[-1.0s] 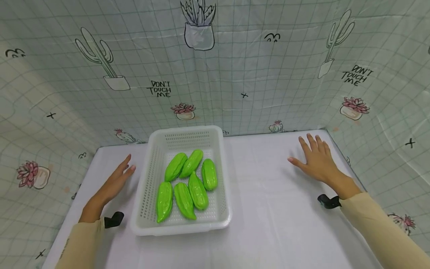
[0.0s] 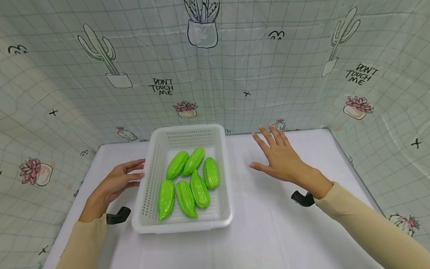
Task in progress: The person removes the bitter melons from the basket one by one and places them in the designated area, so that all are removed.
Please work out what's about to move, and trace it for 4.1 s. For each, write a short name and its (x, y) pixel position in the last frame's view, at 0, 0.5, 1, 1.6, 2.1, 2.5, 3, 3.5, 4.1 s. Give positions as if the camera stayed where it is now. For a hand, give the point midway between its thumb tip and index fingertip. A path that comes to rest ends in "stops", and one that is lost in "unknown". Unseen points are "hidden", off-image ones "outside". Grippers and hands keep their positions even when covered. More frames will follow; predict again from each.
right hand: (254, 150) (229, 154) (212, 158) (200, 160) (200, 164) (201, 165) (207, 172) (209, 175) (209, 167)

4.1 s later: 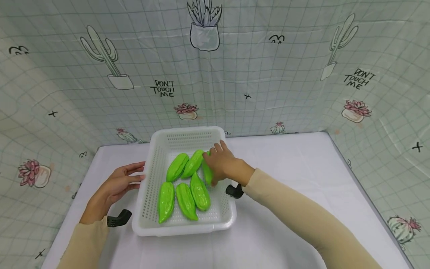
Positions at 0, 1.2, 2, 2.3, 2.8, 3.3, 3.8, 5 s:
green bitter melon: (208, 170) (251, 151) (264, 154) stops
right hand: (209, 169) (249, 151) (261, 154) (263, 155) (264, 156) (264, 155) (260, 152) (216, 157)

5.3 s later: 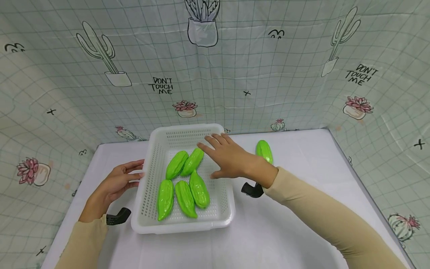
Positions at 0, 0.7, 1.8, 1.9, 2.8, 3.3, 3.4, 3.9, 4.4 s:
green bitter melon: (200, 190) (200, 190) (200, 190) (200, 190) (197, 191) (199, 188) (199, 184) (214, 164) (234, 153)
right hand: (207, 160) (194, 174) (192, 184) (193, 185) (197, 193) (200, 185) (201, 182) (214, 167) (233, 157)

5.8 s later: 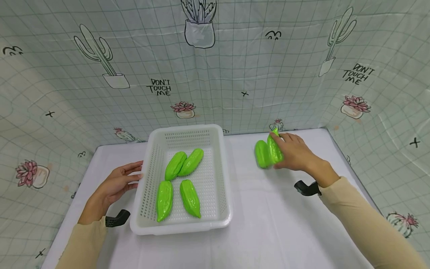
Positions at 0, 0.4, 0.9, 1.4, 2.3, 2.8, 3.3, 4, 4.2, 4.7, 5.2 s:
right hand: (273, 150) (276, 150) (277, 152) (277, 152) (276, 154) (276, 155) (276, 155) (273, 150) (269, 149) (255, 150) (239, 154)

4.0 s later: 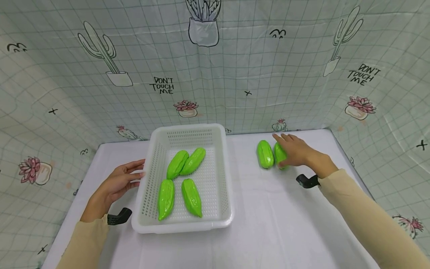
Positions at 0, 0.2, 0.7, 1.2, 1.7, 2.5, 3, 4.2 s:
right hand: (276, 150) (272, 149) (258, 150) (242, 154) (225, 162) (203, 175) (194, 181) (187, 194)

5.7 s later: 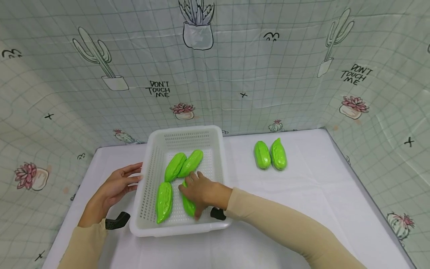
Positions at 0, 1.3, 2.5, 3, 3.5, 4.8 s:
green bitter melon: (189, 201) (230, 166) (287, 154) (298, 152) (298, 154) (293, 156)
right hand: (190, 202) (229, 169) (284, 157) (295, 153) (294, 155) (290, 156)

